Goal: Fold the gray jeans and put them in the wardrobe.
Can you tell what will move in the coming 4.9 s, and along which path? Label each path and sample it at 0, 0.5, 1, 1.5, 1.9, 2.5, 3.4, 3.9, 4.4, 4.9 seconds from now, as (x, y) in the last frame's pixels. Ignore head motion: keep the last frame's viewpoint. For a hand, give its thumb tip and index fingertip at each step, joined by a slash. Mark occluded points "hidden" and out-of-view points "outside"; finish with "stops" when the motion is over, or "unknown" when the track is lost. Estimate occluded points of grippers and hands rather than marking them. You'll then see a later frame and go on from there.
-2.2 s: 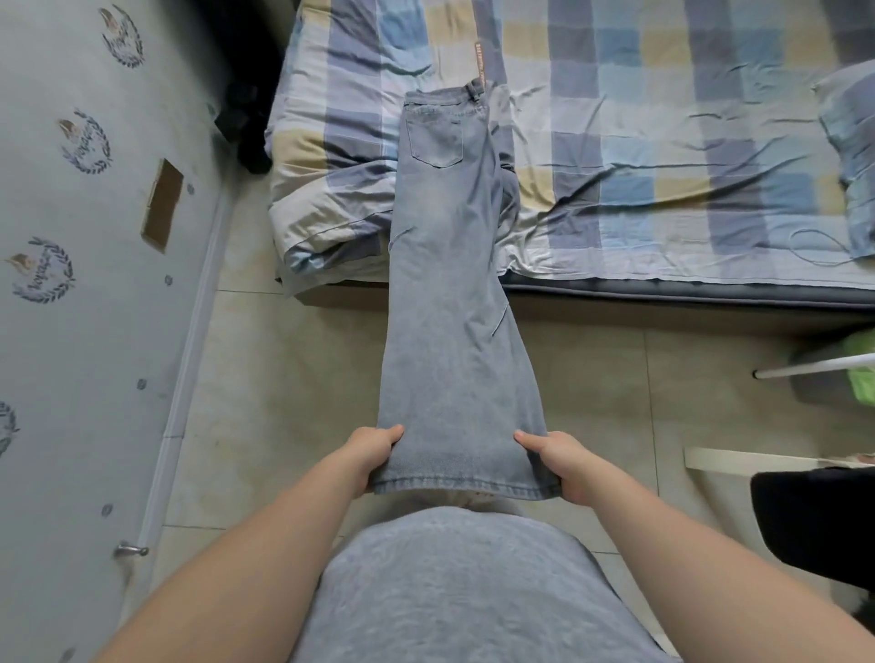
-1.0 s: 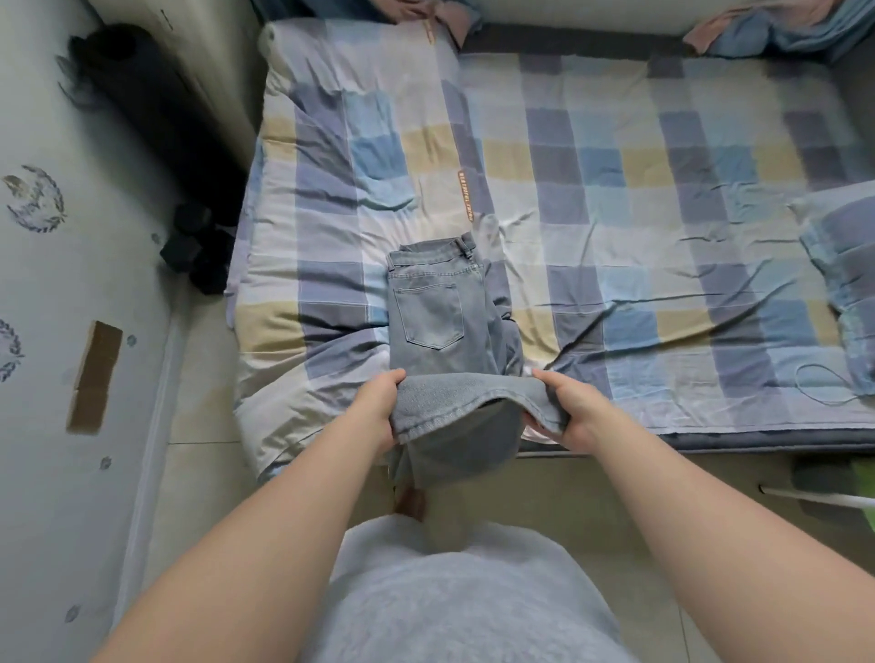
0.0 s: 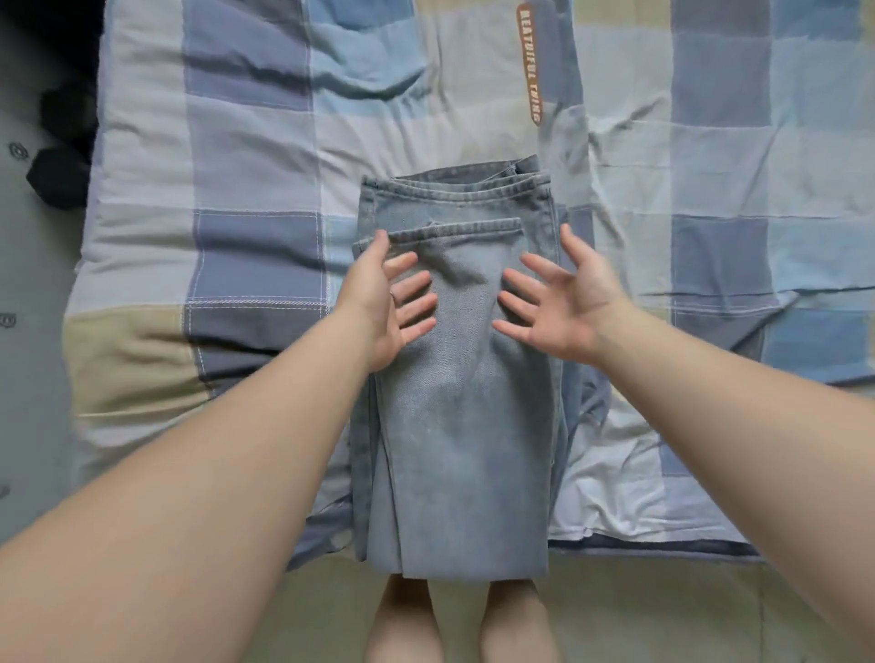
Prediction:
gray jeans: (461, 369) (461, 369) (463, 394) (460, 417) (471, 430) (484, 302) (456, 260) (463, 276) (473, 294) (494, 606)
left hand: (386, 232)/(423, 256) (431, 480)/(444, 483) (397, 548)/(359, 544) (397, 580)/(393, 572) (371, 544)/(354, 537) (342, 221)/(348, 256) (436, 257)/(400, 217) (435, 251)/(395, 211) (432, 279)/(373, 259) (416, 563)/(378, 544)
right hand: (554, 226)/(512, 255) (550, 443)/(515, 450) (512, 543)/(529, 523) (542, 585)/(536, 577) (604, 551)/(619, 524) (639, 207)/(608, 243) (477, 263)/(492, 213) (489, 239)/(544, 215) (517, 301)/(514, 302) (558, 586)/(557, 565)

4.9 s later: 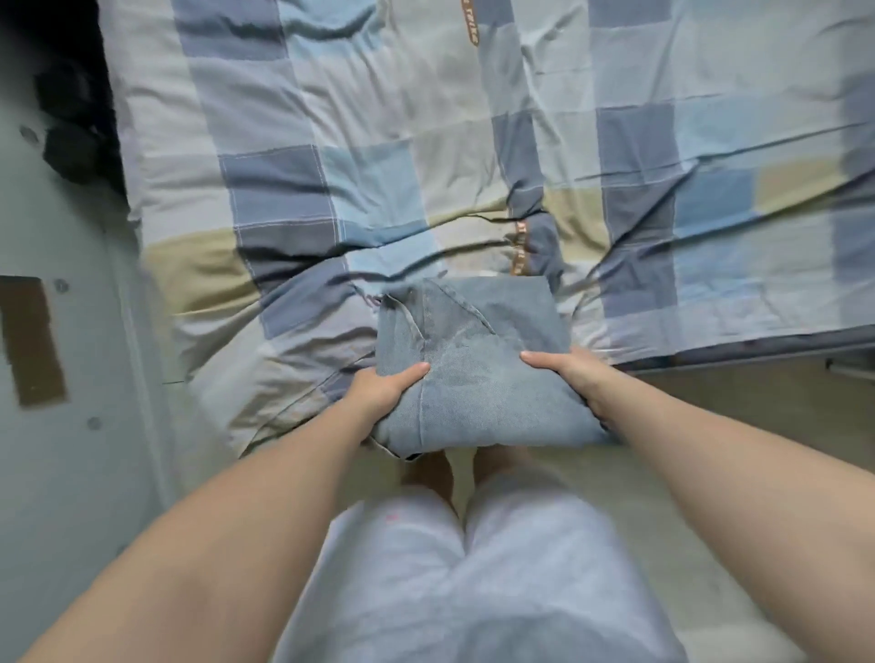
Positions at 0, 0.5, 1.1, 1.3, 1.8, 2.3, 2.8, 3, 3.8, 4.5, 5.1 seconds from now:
gray jeans: (479, 366) (566, 480) outside outside outside outside outside outside outside outside outside
left hand: (428, 366)/(401, 374) (517, 456)/(475, 424) outside outside outside outside outside outside outside outside outside
right hand: (519, 359)/(521, 355) (641, 519)/(655, 506) outside outside outside outside outside outside outside outside outside

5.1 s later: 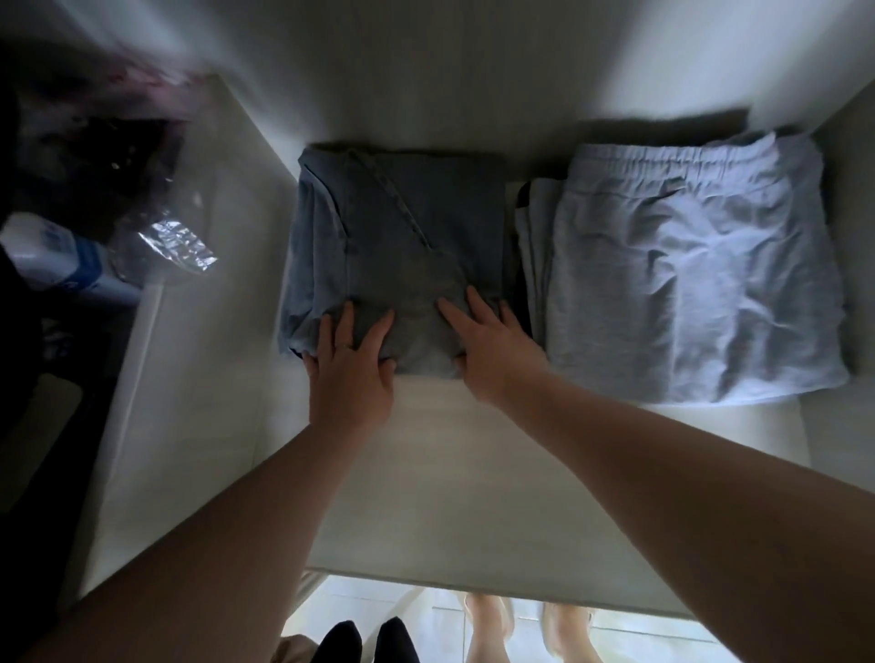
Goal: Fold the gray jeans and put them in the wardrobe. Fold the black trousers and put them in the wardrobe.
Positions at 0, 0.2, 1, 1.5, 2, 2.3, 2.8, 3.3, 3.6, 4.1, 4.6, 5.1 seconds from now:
black trousers: (366, 643) (366, 643) (366, 643) (366, 643) (366, 643) (366, 643) outside outside outside hidden hidden hidden
left hand: (389, 358)/(386, 310) (389, 351)/(386, 302) outside/(474, 604) outside outside unknown
right hand: (460, 353)/(441, 292) (458, 347)/(440, 286) (601, 655)/(590, 568) outside outside unknown

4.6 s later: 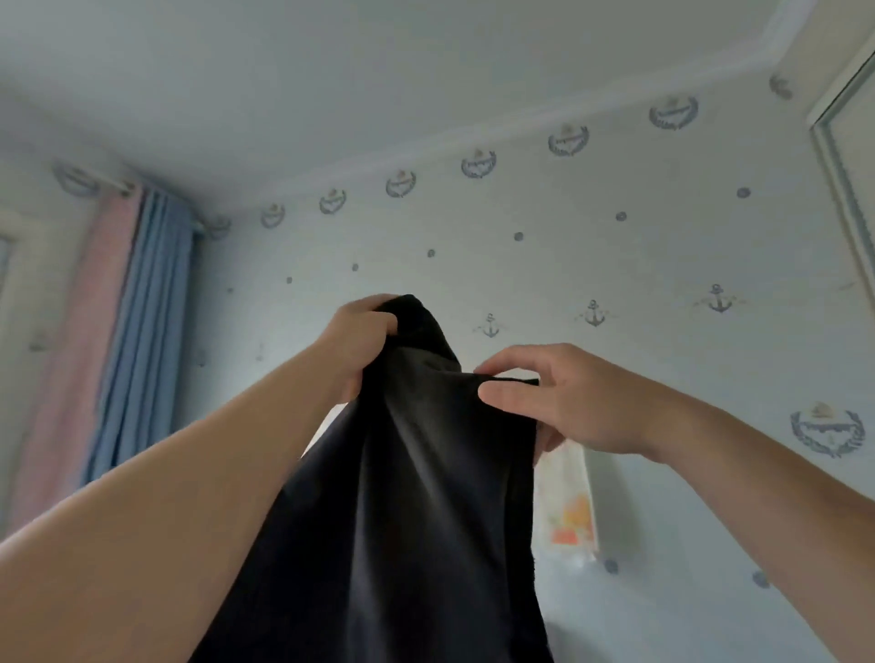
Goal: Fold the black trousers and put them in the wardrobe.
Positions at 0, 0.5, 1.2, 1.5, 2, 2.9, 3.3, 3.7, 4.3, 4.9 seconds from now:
black trousers: (403, 513) (141, 529) outside outside outside outside outside outside outside outside
left hand: (389, 342)/(422, 313) (180, 328)/(227, 334) outside outside outside outside outside outside outside outside
right hand: (478, 384)/(468, 385) (203, 404)/(203, 370) outside outside outside outside outside outside outside outside

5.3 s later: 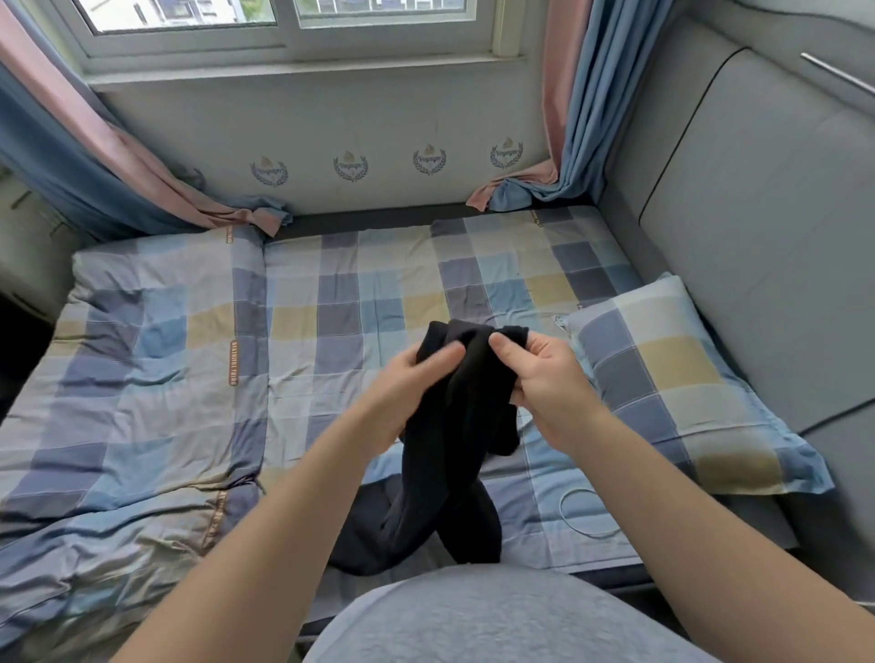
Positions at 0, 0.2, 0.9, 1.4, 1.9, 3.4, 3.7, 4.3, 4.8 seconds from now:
black trousers: (448, 444) (471, 444) (447, 432) (450, 439) (481, 448) (477, 462) (477, 437) (410, 488) (454, 444)
left hand: (469, 344)/(470, 353) (490, 424)/(487, 407) (450, 322)/(461, 327) (454, 346)/(457, 350) (449, 416)/(456, 405) (506, 452)/(486, 382) (431, 423)/(438, 426) (428, 376)/(436, 373) (345, 432)/(347, 421)
right hand: (491, 339)/(476, 345) (512, 316)/(494, 322) (455, 442)/(450, 414) (478, 387)/(468, 395) (521, 343)/(504, 357) (506, 344)/(497, 333) (550, 319)/(543, 317) (438, 411)/(438, 398) (530, 326)/(502, 321)

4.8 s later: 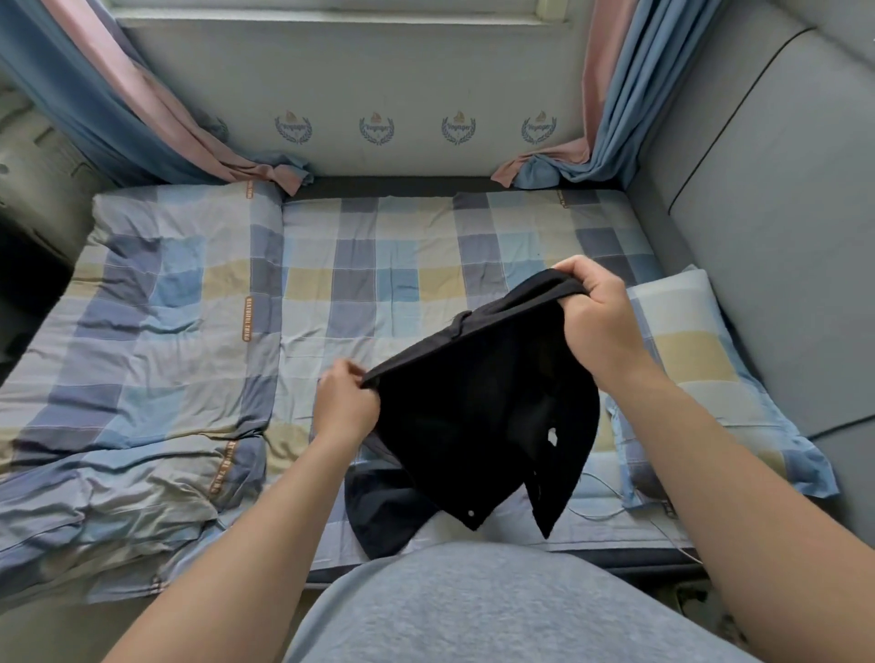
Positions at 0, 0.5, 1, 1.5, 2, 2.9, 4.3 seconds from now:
black trousers: (472, 410) (446, 437) (409, 439) (413, 435) (449, 427) (453, 417) (443, 425)
left hand: (361, 391)/(364, 380) (405, 317)/(409, 331) (409, 325)/(427, 328) (408, 347)/(408, 328) (429, 384)/(404, 340) (417, 331)/(425, 304) (352, 379)/(353, 378)
right hand: (564, 297)/(537, 289) (513, 420)/(533, 372) (410, 361)/(432, 339) (439, 340)/(431, 327) (503, 319)/(475, 332) (492, 355)/(493, 355) (609, 372)/(600, 365)

